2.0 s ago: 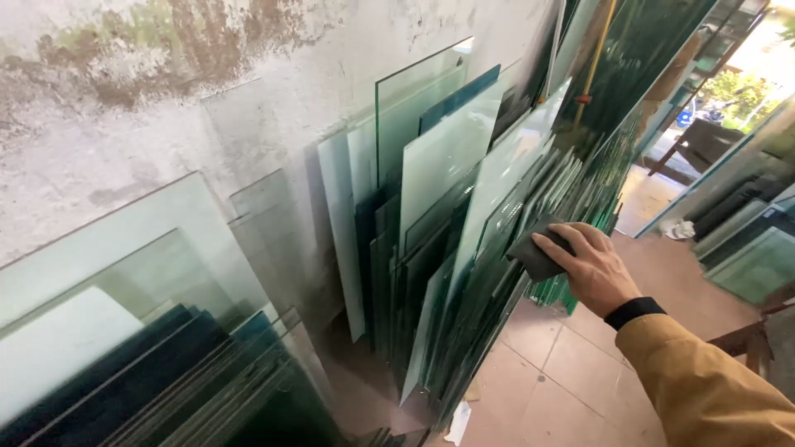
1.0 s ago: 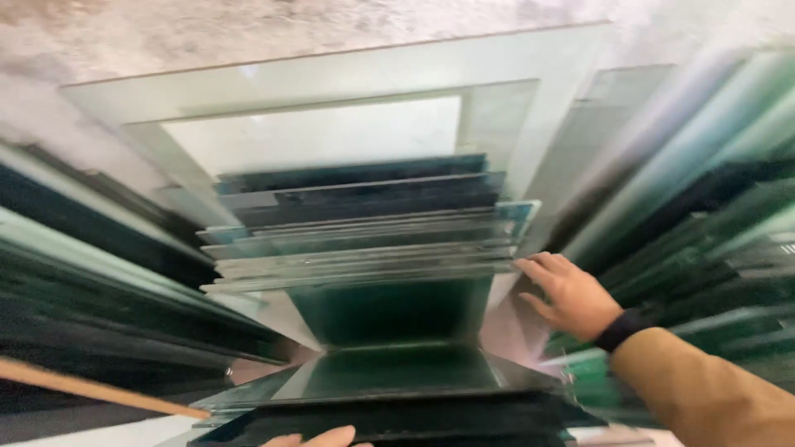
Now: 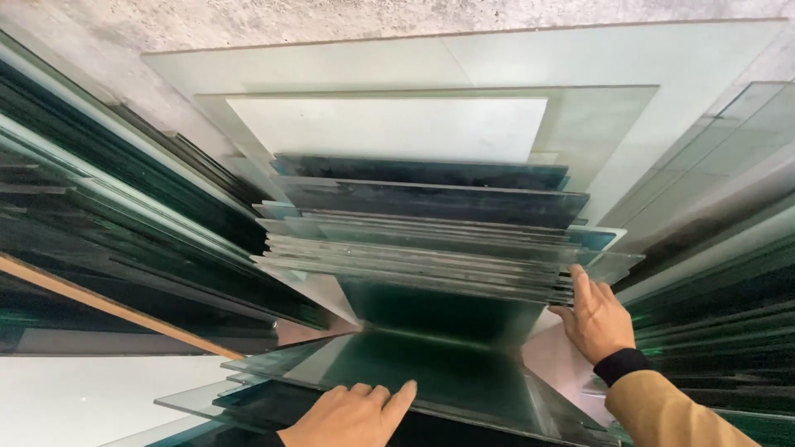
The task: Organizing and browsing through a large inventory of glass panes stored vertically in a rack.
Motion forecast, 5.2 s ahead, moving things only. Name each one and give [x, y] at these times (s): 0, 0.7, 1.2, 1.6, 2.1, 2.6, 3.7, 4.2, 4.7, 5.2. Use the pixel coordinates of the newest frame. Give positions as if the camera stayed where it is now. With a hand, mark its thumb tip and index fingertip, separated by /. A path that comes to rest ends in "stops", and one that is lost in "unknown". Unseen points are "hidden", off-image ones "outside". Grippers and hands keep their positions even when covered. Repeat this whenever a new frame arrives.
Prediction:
stack of dark green glass panes: [404, 391] [417, 404] [394, 431] [391, 418] [389, 407] [389, 416] [406, 391] hidden hidden hidden
thin bunch of clear glass panes: [422, 298] [407, 332] [409, 370] [409, 370] [409, 370] [409, 370] [409, 370] [409, 370] hidden hidden
bunch of clear glass panes: [422, 273] [422, 273] [418, 276] [412, 275] [397, 330] [406, 344] [406, 344] [406, 344] hidden hidden
wide clear glass pane: [435, 252] [435, 252] [435, 252] [435, 252] [435, 252] [437, 269] [412, 325] [412, 325] hidden hidden
bunch of clear and blue-tinted panes: [429, 230] [429, 230] [429, 230] [429, 230] [429, 230] [429, 230] [426, 230] [416, 246] [413, 290] [419, 303]
dark smoked glass panes: [429, 202] [429, 202] [429, 202] [429, 202] [429, 202] [429, 202] [429, 202] [429, 202] [429, 202] [448, 243]
left hand: outside/[415, 390] outside/[401, 402] outside/[404, 413] outside/[406, 406] outside/[403, 405] outside/[409, 402] [417, 437]/[404, 405] unknown
right hand: [555, 308]/[572, 269] [564, 354]/[579, 328] [529, 287]/[540, 255] [524, 286]/[541, 266] [521, 356]/[536, 329] [568, 280]/[577, 239] [584, 254]/[598, 221] [589, 278]/[594, 246] [614, 290]/[608, 312] [583, 244]/[572, 214]

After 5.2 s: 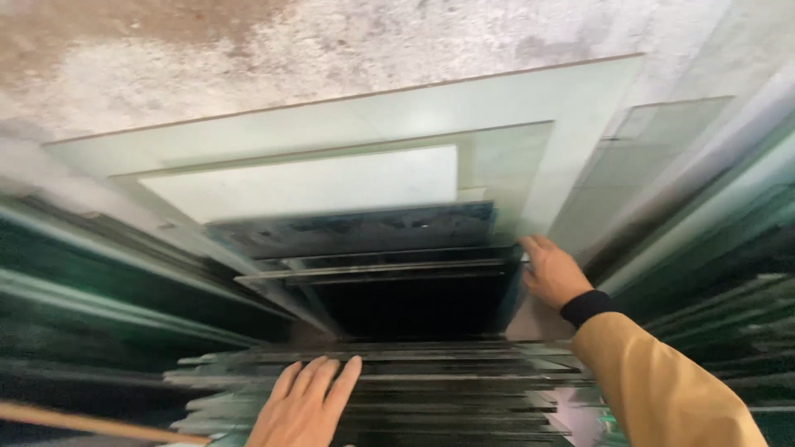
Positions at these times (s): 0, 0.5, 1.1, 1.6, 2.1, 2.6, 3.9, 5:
dark smoked glass panes: [397, 292] [386, 336] [380, 343] [380, 343] hidden hidden hidden hidden
dusty dark glass pane: [358, 236] [358, 236] [362, 245] [363, 255] [374, 302] [362, 329] hidden hidden
white frosted glass pane: [311, 185] [311, 185] [311, 185] [308, 211] [300, 280] [297, 320] [347, 330] [345, 317]
pale green frosted glass pane: hidden hidden hidden hidden [350, 275] [343, 297] [397, 281] [380, 220]
left hand: outside/[357, 361] outside/[358, 370] [363, 431]/[360, 370] [384, 414]/[362, 355] [310, 343]/[291, 259] [302, 345]/[290, 297] [305, 275]/[286, 276] [376, 328]/[379, 297]
right hand: [532, 271]/[518, 242] [542, 300]/[534, 299] [498, 235]/[500, 206] [502, 250]/[504, 236] [526, 291]/[504, 294] [501, 294]/[486, 287] [479, 267]/[490, 269] [466, 293]/[457, 302]

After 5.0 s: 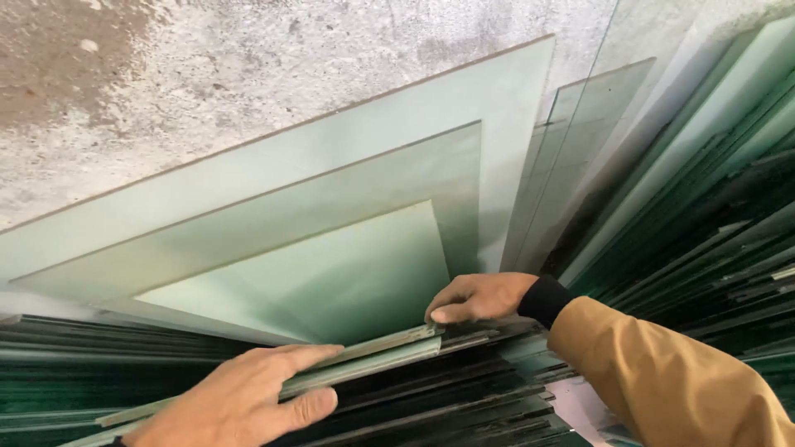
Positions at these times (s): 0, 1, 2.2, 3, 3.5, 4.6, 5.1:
pale green frosted glass pane: [323, 363] [337, 348] [323, 304] [285, 317] [271, 270] stops
pale green frosted glass pane: hidden hidden [299, 371] [299, 371] [299, 371] [325, 328] [323, 324]
left hand: [333, 397]/[339, 349] [320, 356]/[268, 371] [273, 287]/[272, 299] [239, 290]/[236, 309] [335, 347]/[308, 327] [269, 339]/[245, 337] [241, 319]/[235, 337]
right hand: [433, 317]/[429, 325] [436, 315]/[426, 313] [440, 258]/[465, 258] [404, 256]/[428, 260] [411, 313]/[422, 321] [420, 302]/[439, 297] [422, 293]/[441, 287]

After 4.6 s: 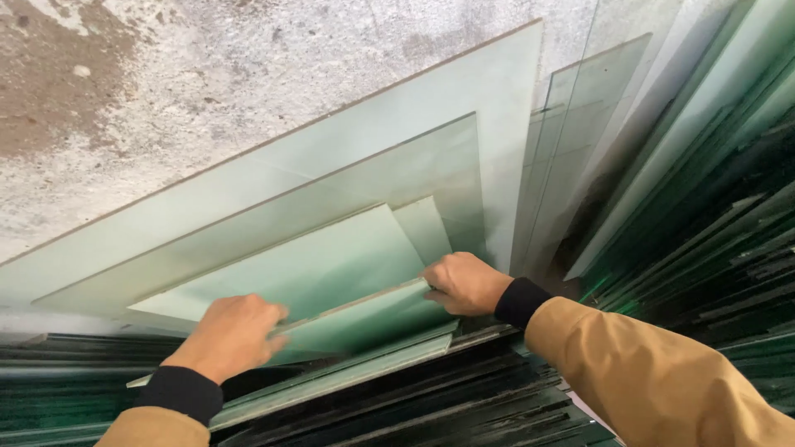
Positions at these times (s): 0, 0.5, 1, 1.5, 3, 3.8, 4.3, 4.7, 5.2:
pale green frosted glass pane: [335, 325] [330, 323] [322, 319] [284, 273] stops
pale green frosted glass pane: [329, 370] [329, 370] [329, 370] [349, 359] [345, 330] [340, 322] [332, 314] [327, 318] [265, 314]
left hand: [281, 339]/[258, 338] [253, 321]/[247, 338] [245, 316]/[237, 337] [328, 352]/[335, 312] [329, 343]/[310, 316] [308, 355]/[290, 312] [318, 351]/[304, 286] [306, 361]/[288, 289] [296, 401]/[297, 337]
right hand: [428, 295]/[446, 290] [430, 287]/[448, 279] [419, 275]/[441, 273] [439, 326]/[421, 319] [435, 286]/[431, 286] [423, 277]/[429, 275] [434, 262]/[437, 262] [418, 265]/[416, 259] [438, 270]/[449, 269]

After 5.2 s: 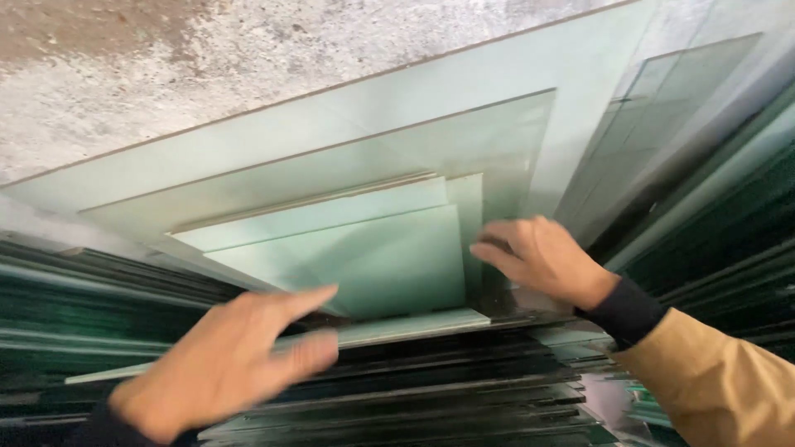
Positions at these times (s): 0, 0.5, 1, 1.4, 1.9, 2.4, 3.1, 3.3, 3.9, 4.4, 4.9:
blue glass pane: hidden hidden hidden hidden hidden hidden [362, 333] [372, 309] [373, 299] stops
white frosted glass pane: [329, 338] [323, 291] [321, 272] [331, 267] [309, 266] [297, 211] stops
left hand: [334, 347]/[333, 290] [317, 286]/[276, 296] [251, 282]/[228, 278] [272, 258]/[246, 261] [264, 248]/[236, 249] [356, 303]/[340, 257] [389, 335]/[378, 318] [392, 339]/[371, 301] [286, 303]/[291, 302] [287, 292]/[293, 286] [268, 297]/[281, 307]
right hand: [476, 249]/[486, 250] [505, 292]/[519, 327] [445, 245]/[478, 248] [469, 233]/[498, 241] [451, 220]/[481, 228] [501, 261]/[495, 265] [536, 307]/[521, 305] [518, 288]/[511, 283] [504, 258]/[510, 256] [508, 252]/[519, 255] [511, 254]/[523, 254]

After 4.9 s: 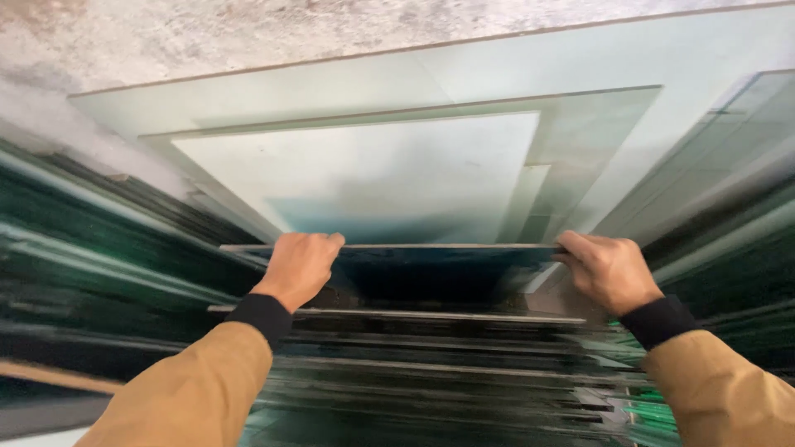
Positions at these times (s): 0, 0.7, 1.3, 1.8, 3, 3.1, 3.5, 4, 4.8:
dusty dark glass pane: [404, 317] [410, 315] [406, 277] [407, 270] [416, 266] [405, 267] [410, 262] [429, 237] [429, 237]
blue glass pane: [410, 271] [426, 216] stops
left hand: [307, 252]/[319, 264] [388, 329]/[384, 299] [368, 278]/[359, 270] [369, 265]/[353, 264] [370, 256]/[361, 252] [357, 264]/[347, 260] [364, 259]/[352, 259] [403, 271]/[386, 248] [458, 392]/[429, 330]
right hand: [560, 254]/[574, 256] [568, 329]/[536, 301] [592, 295]/[570, 275] [587, 294]/[567, 288] [547, 267]/[559, 267] [533, 265]/[554, 273] [540, 263]/[563, 273] [557, 271]/[559, 260] [558, 319]/[566, 320]

